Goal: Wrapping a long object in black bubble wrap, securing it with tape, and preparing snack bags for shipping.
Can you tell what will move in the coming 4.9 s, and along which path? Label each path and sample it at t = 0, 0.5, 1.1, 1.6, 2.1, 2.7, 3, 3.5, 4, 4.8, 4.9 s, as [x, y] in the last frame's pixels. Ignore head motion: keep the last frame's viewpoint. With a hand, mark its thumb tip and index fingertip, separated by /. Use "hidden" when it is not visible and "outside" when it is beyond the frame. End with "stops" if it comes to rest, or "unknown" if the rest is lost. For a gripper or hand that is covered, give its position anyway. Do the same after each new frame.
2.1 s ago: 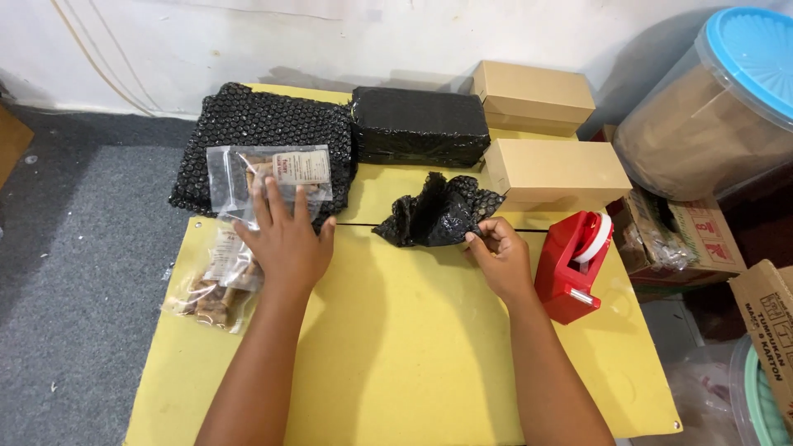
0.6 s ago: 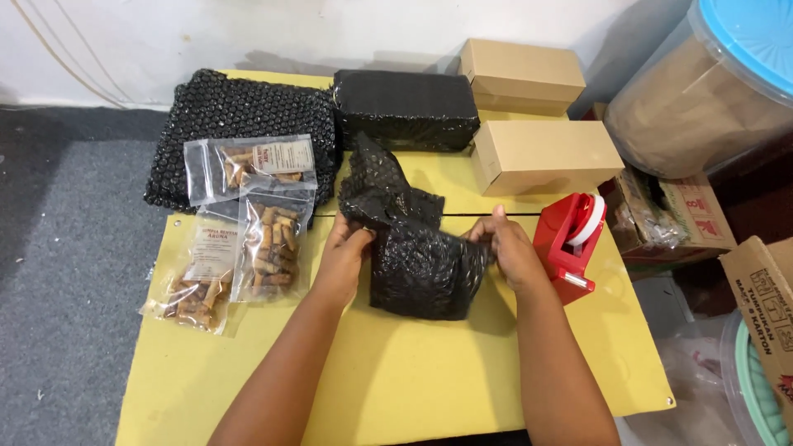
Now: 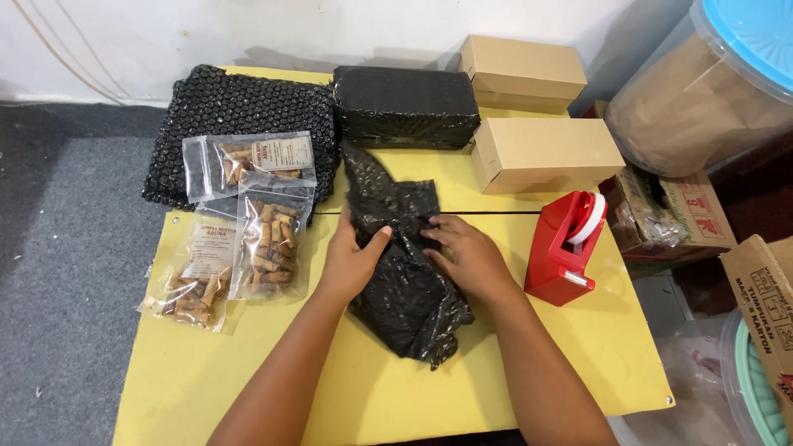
black bubble wrap sheet: [404, 263] [404, 253] [406, 244] [398, 226] [419, 239] [410, 223] [413, 234] [406, 248] [404, 243] [400, 234] [403, 232]
left hand: [387, 226]/[357, 191] [389, 245]/[380, 213] [399, 257]/[384, 224] [420, 249]/[402, 207] [430, 245]/[391, 201] [352, 216]/[376, 206] [385, 223]/[367, 199] [409, 251]/[404, 208] [411, 267]/[415, 237] [413, 270]/[407, 230] [414, 270]/[407, 231]
right hand: [427, 252]/[423, 236] [431, 244]/[431, 220] [430, 248]/[430, 223] [440, 231]/[430, 209] [486, 223]/[428, 200] [448, 224]/[452, 204] [452, 216]/[466, 190] [453, 224]/[471, 186] [441, 240]/[437, 222] [476, 293]/[474, 271] [484, 274]/[488, 266]

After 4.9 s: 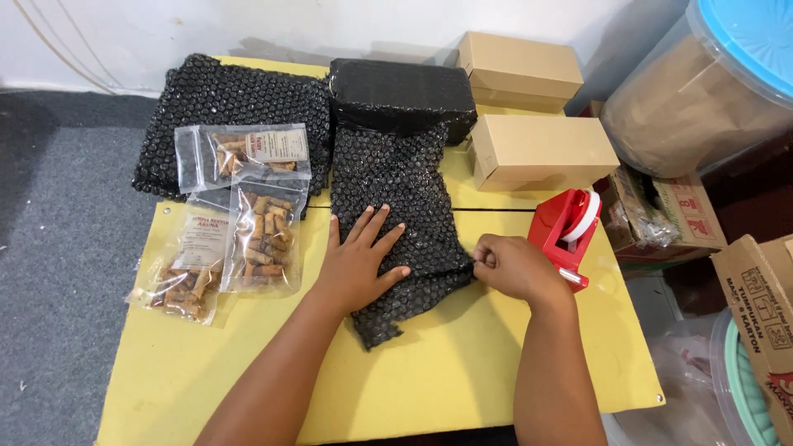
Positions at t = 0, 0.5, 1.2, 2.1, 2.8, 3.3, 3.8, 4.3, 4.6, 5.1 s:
black bubble wrap sheet: [399, 229] [400, 227] [399, 231] [371, 225] [375, 227] [372, 224] [406, 226] [422, 259] [410, 251] [410, 248]
left hand: [409, 267]/[403, 228] [409, 265]/[403, 228] [407, 267]/[403, 229] [422, 277]/[404, 227] [430, 285]/[401, 225] [431, 286]/[404, 225] [455, 322]/[446, 256] [402, 253]/[388, 219] [395, 246]/[374, 212] [407, 261]/[396, 225]
right hand: [479, 272]/[483, 265] [495, 237]/[496, 230] [473, 250]/[469, 252] [455, 253]/[460, 259] [452, 251]/[455, 264] [455, 264]/[459, 274] [426, 247]/[419, 229] [437, 243]/[437, 230] [426, 255]/[425, 222] [421, 252]/[421, 218]

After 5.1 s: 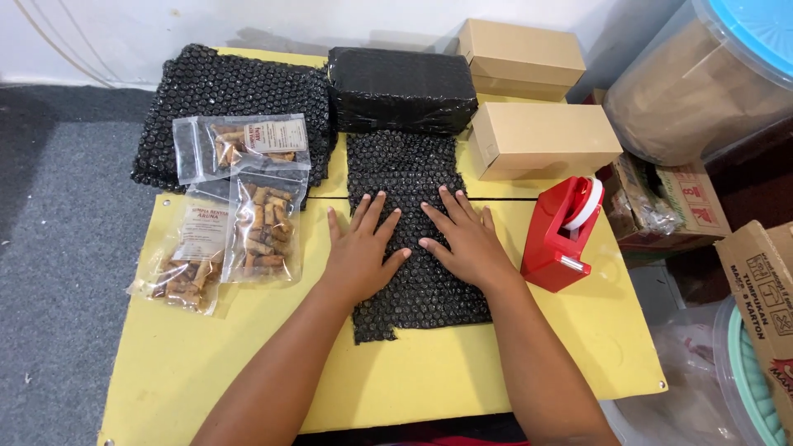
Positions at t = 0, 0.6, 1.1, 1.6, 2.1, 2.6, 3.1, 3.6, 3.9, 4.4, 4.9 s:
black bubble wrap sheet: [413, 235] [419, 269] [420, 226] [416, 190] [414, 192] [414, 192] [414, 192] [414, 192] [414, 192] [414, 192] [433, 233]
clear zip bag of snacks: [265, 225] [265, 225] [265, 225] [265, 225] [265, 225] [279, 227] [346, 234] [407, 241] [407, 236] [437, 175] [405, 190]
left hand: [409, 249]/[398, 214] [371, 217]/[358, 180] [377, 189]/[380, 174] [413, 240]/[402, 203] [355, 203]/[339, 176] [260, 201]/[232, 177] [321, 192]/[321, 184] [405, 196]/[414, 187] [402, 196]/[410, 186] [436, 209]/[433, 172] [396, 185]/[403, 172]
right hand: [423, 241]/[423, 207] [447, 219]/[452, 197] [465, 186]/[466, 174] [425, 227]/[431, 186] [428, 214]/[425, 193] [325, 240]/[317, 202] [390, 203]/[397, 172] [441, 203]/[436, 191] [441, 202]/[439, 187] [470, 197]/[458, 170] [431, 232]/[432, 207]

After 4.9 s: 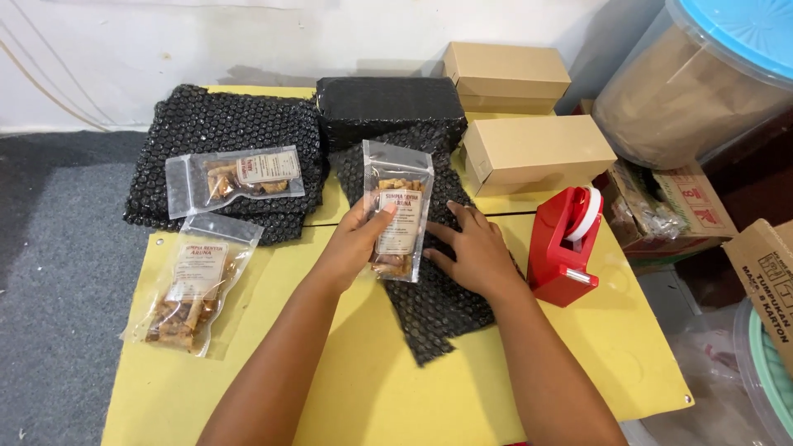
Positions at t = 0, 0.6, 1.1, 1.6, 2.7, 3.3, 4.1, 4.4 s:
black bubble wrap sheet: [428, 254] [407, 222] stops
clear zip bag of snacks: [396, 212] [410, 237] [408, 267] [405, 270] [403, 286] [400, 292] [420, 229] [416, 242]
left hand: [387, 208]/[394, 194] [405, 241]/[410, 222] [391, 216]/[398, 201] [388, 219]/[402, 206] [408, 238]/[416, 243] [406, 239]/[415, 244] [395, 233]/[384, 218] [388, 247]/[377, 237]
right hand: [427, 253]/[427, 228] [445, 212]/[434, 225] [427, 228]/[424, 206] [433, 229]/[427, 208] [461, 216]/[437, 215] [425, 244]/[423, 257] [460, 207]/[459, 230] [452, 225]/[452, 220]

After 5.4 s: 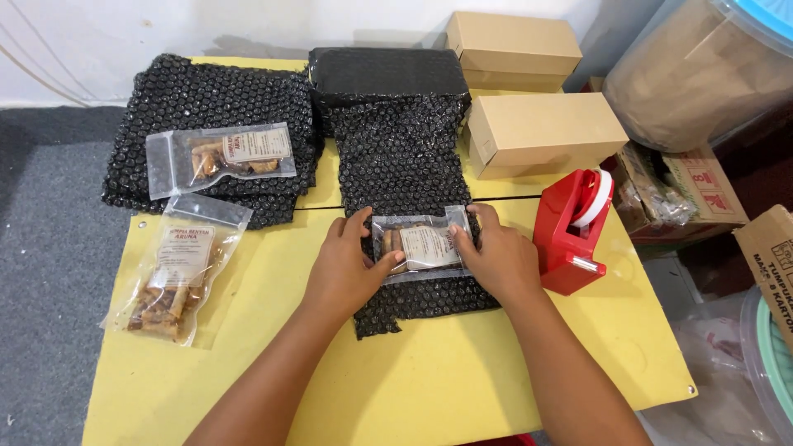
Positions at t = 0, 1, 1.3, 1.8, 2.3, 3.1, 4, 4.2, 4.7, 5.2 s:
black bubble wrap sheet: [406, 208] [406, 208] [415, 186] [420, 181] [421, 182] [411, 186] [414, 190] [410, 187] [404, 194] [407, 212]
clear zip bag of snacks: [421, 245] [427, 243] [425, 240] [425, 240] [424, 238] [424, 234] [425, 228] [426, 226] [423, 226] hidden
left hand: [395, 257]/[365, 211] [426, 307]/[418, 274] [425, 276]/[415, 270] [438, 282]/[419, 269] [395, 280]/[409, 268] [401, 261]/[403, 233] [396, 270]/[414, 229] [393, 269]/[411, 228] [393, 265]/[398, 226] [394, 252]/[393, 235]
right hand: [459, 230]/[472, 213] [449, 282]/[451, 266] [451, 324]/[448, 263] [466, 279]/[454, 269] [457, 283]/[452, 271] [452, 260]/[442, 233] [458, 241]/[449, 217] [454, 278]/[450, 224] [453, 259]/[453, 238] [461, 233]/[459, 223]

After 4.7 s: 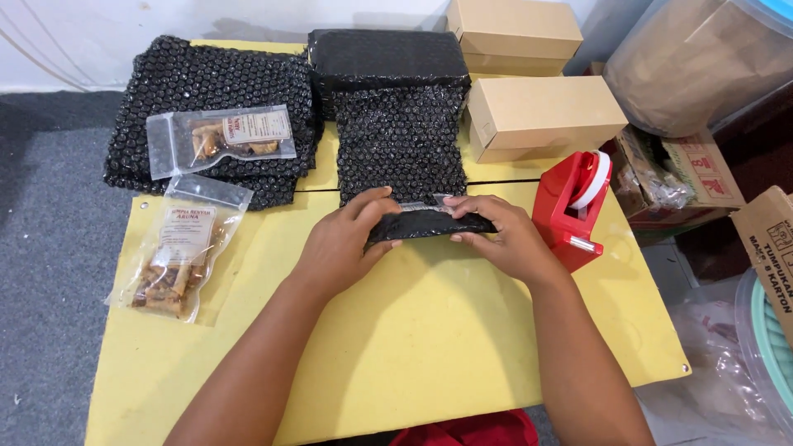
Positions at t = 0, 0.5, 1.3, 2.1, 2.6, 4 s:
black bubble wrap sheet: [403, 166] [406, 184] [419, 214] [401, 233] [409, 243] [396, 242]
left hand: [392, 243]/[397, 204] [393, 229]/[391, 213] [379, 209]/[371, 216] [357, 220]/[323, 216] [416, 217]/[419, 217] [396, 223]/[400, 217]
right hand: [451, 237]/[451, 216] [460, 212]/[457, 202] [456, 204]/[454, 211] [438, 232]/[442, 240] [441, 236]/[440, 229] [408, 231]/[413, 221]

